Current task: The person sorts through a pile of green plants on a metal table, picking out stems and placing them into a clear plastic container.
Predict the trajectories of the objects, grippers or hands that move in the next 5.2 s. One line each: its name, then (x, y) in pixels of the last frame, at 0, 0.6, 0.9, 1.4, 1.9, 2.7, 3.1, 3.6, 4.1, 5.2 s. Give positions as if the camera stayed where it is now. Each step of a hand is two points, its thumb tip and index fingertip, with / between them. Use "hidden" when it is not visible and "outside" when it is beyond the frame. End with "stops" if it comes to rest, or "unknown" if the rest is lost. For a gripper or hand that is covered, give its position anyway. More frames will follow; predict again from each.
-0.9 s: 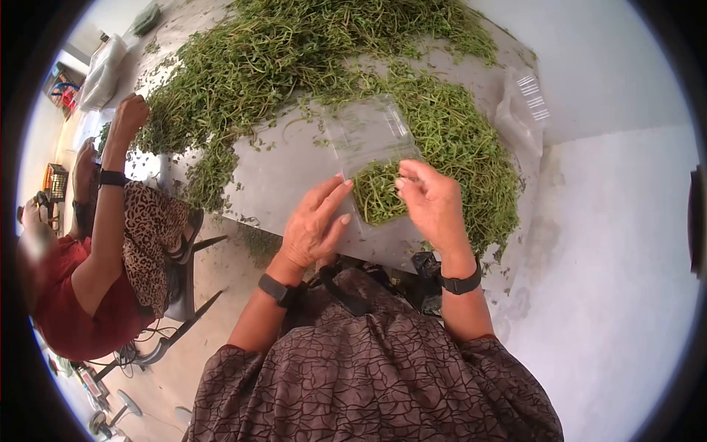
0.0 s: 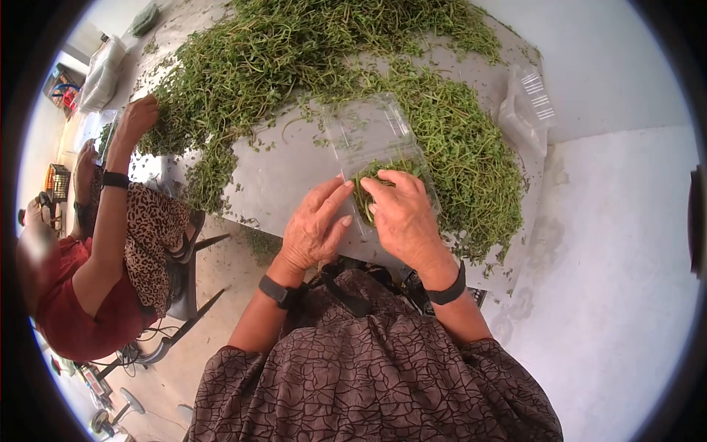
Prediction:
green plant stem: hidden hidden hidden hidden hidden (489, 171) (505, 163) (467, 167) (395, 183) hidden
right hand: (375, 205)/(370, 180) (380, 193)/(369, 168) (380, 194)/(370, 170) (412, 182)/(406, 163) (468, 177)/(472, 162) (499, 179)/(499, 174) (528, 178)/(529, 173) (495, 176)/(496, 170) (423, 182)/(421, 175) (424, 219)/(423, 209)

